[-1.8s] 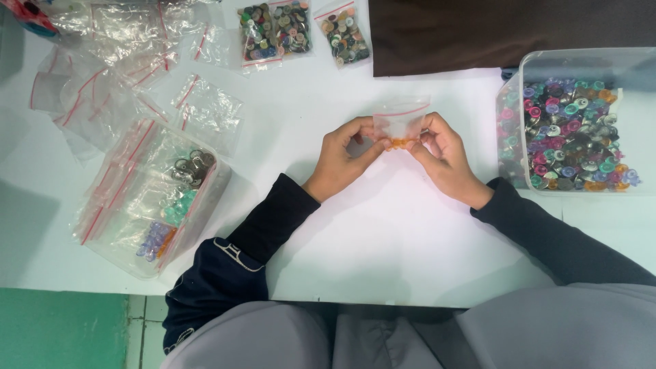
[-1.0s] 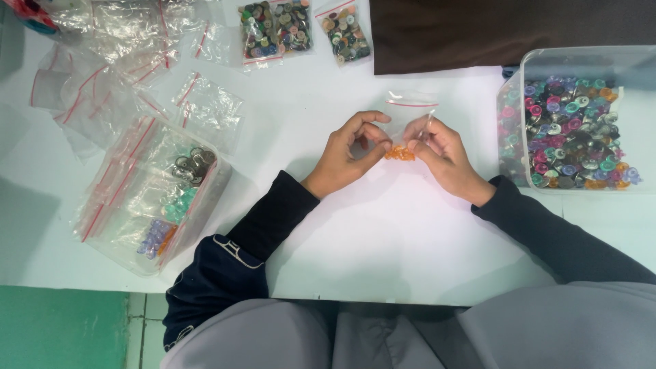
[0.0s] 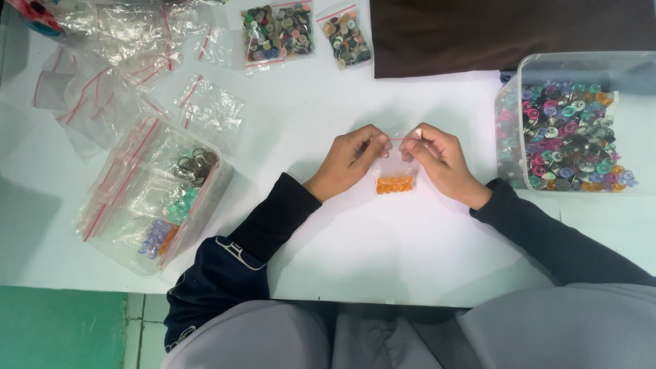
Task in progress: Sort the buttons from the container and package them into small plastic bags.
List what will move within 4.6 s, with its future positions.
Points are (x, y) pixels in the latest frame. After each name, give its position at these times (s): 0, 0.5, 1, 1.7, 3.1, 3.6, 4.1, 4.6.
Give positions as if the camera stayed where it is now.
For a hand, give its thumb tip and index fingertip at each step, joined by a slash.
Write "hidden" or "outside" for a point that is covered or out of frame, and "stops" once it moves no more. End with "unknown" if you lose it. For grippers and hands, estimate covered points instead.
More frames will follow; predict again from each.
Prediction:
small zip bag of orange buttons: (395, 167) (393, 167) (395, 170) (393, 173) (390, 166) (350, 166) (132, 224) (137, 191)
left hand: (385, 136)/(387, 150) (385, 137)/(386, 153) (389, 142)/(390, 155) (390, 147)/(389, 152) (378, 131)/(376, 141) (342, 174)/(340, 168) (99, 240)/(105, 241) (121, 211)/(105, 191)
right hand: (408, 141)/(405, 152) (410, 138)/(406, 155) (405, 140)/(405, 156) (399, 145)/(399, 156) (404, 146)/(400, 145) (367, 162)/(366, 157) (153, 191)/(143, 190) (142, 165)/(146, 168)

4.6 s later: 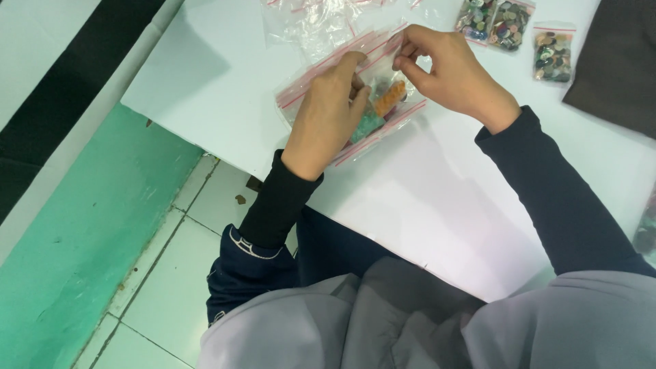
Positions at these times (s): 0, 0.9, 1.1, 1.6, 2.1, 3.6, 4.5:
left hand: (361, 90)/(367, 64) (418, 137)/(392, 117) (421, 137)/(393, 119) (419, 146)/(370, 110) (429, 146)/(386, 94) outside outside
right hand: (401, 60)/(402, 65) (422, 111)/(393, 107) (426, 113)/(397, 110) (423, 125)/(390, 109) (430, 124)/(401, 102) outside outside

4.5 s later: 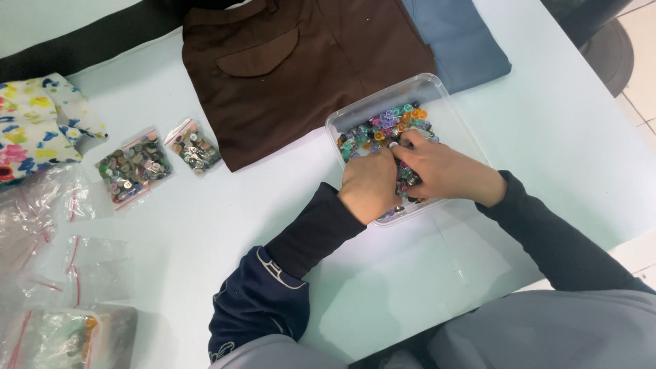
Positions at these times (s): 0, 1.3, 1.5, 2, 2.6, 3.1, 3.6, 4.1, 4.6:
left hand: (395, 199)/(382, 165) (378, 170)/(381, 153) (384, 149)/(389, 137) (395, 198)/(381, 138) (379, 134)/(384, 123) (388, 175)/(388, 146) (386, 144)/(383, 147) (398, 167)/(395, 145) (379, 165)/(392, 149)
right hand: (410, 194)/(394, 156) (405, 152)/(397, 136) (414, 139)/(405, 125) (399, 191)/(389, 133) (416, 134)/(401, 122) (418, 141)/(403, 132) (410, 143)/(399, 132) (415, 142)/(402, 124) (419, 149)/(408, 142)

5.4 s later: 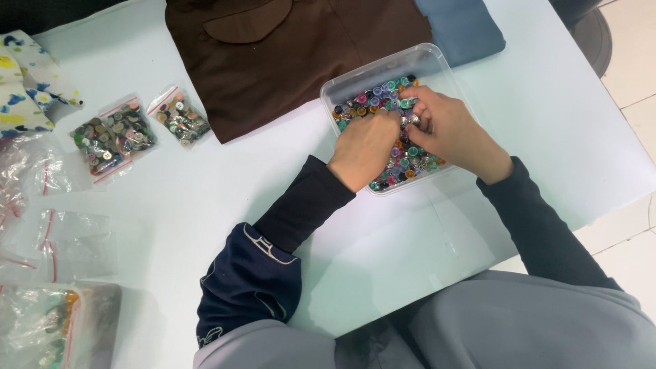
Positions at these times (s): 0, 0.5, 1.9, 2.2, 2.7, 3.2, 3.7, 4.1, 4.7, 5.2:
dark round button: hidden hidden (296, 171) (295, 176) (292, 176) (295, 171) (289, 170) (282, 173) hidden hidden
left hand: (378, 139)/(385, 136) (389, 121)/(391, 116) (275, 190)/(274, 186) (278, 191)/(273, 187) (275, 188)/(272, 181) (276, 189)/(276, 183) (275, 188)/(273, 181) (275, 193)/(265, 180) (380, 157)/(376, 124) (367, 150)/(372, 131)
right hand: (410, 128)/(402, 97) (408, 140)/(404, 130) (298, 175)/(291, 171) (296, 177)/(290, 178) (293, 179)/(293, 177) (295, 177)/(297, 176) (289, 175)/(291, 174) (288, 186)/(288, 178) (391, 156)/(386, 123) (391, 158)/(376, 131)

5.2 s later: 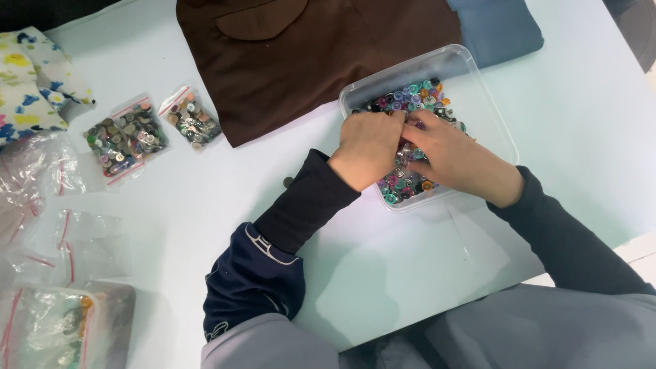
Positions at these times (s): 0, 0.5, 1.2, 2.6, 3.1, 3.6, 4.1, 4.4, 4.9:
left hand: (382, 155)/(389, 135) (389, 107)/(390, 116) (388, 118)/(400, 108) (387, 120)/(402, 107) (402, 139)/(401, 115) (390, 121)/(402, 115) (395, 142)/(402, 129) (388, 143)/(407, 130) (378, 127)/(381, 122)
right hand: (409, 166)/(393, 136) (434, 118)/(421, 107) (441, 131)/(424, 115) (417, 150)/(413, 143) (445, 121)/(427, 98) (427, 140)/(419, 140) (422, 150)/(423, 145) (425, 126)/(429, 125) (441, 119)/(434, 118)

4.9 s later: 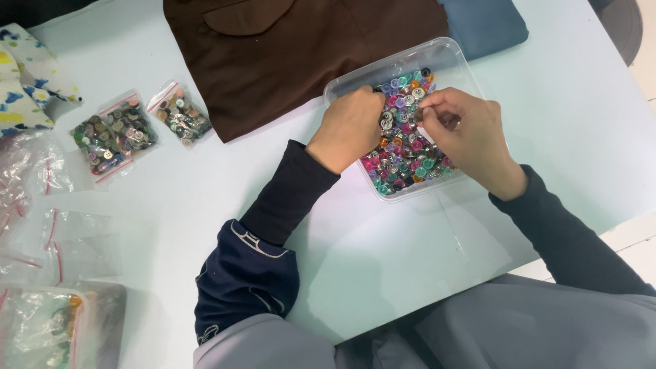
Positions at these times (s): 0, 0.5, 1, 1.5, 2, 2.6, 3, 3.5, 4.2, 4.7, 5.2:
dark round button: hidden hidden (239, 171) (243, 198) (244, 197) (237, 198) stops
dark round button: hidden hidden (290, 194) (260, 190) (263, 182) stops
left hand: (368, 122)/(371, 117) (378, 106)/(376, 96) (240, 182)/(230, 173) (238, 210)/(226, 206) (234, 209)/(227, 209) (232, 211)/(222, 207) (230, 210)/(223, 202) (228, 205)/(211, 187) (410, 183)/(403, 146) (390, 159)/(398, 134) (400, 121)/(417, 110)
right hand: (429, 112)/(422, 111) (421, 111)/(408, 103) (284, 200)/(272, 202) (255, 202)/(252, 200) (252, 194)/(252, 194) (252, 196)/(254, 193) (252, 199)/(250, 193) (274, 186)/(265, 181) (416, 156)/(411, 100) (424, 165)/(415, 129) (439, 132)/(420, 111)

